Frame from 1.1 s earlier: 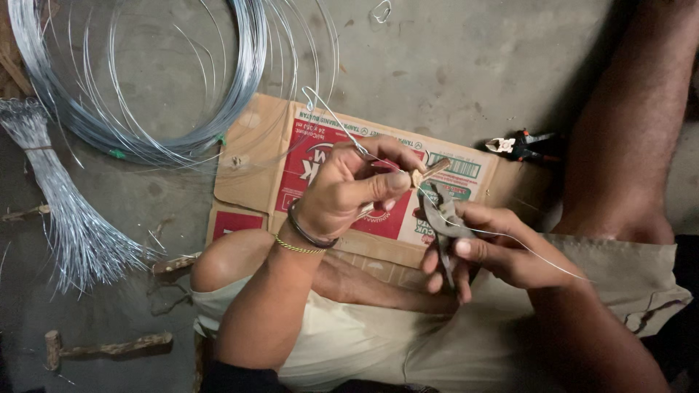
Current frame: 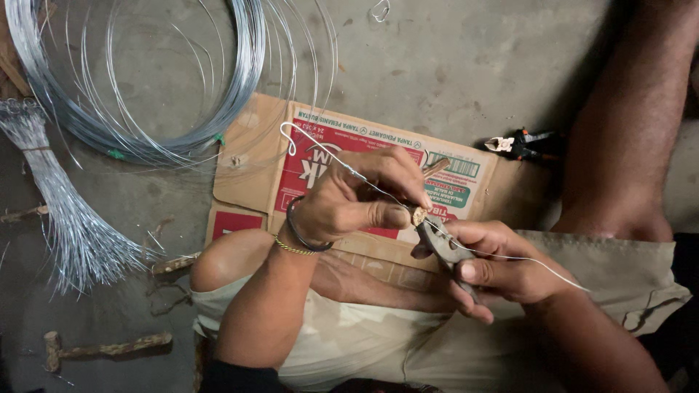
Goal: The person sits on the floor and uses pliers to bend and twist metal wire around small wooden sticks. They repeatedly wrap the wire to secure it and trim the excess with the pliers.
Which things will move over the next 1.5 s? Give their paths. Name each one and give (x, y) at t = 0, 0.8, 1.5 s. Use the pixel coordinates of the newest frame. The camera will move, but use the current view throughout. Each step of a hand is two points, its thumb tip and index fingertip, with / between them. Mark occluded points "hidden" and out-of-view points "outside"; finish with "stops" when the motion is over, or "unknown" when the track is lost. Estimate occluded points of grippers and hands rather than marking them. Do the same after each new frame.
gray metal pliers: (449, 252) (441, 240) (445, 236)
looped wire with small wooden stick: (418, 215) (413, 189) (422, 201)
left hand: (407, 224)/(414, 208) (401, 189)/(413, 178) (415, 203)/(422, 189)
right hand: (459, 270)/(423, 258) (453, 258)/(417, 227) (456, 252)/(423, 227)

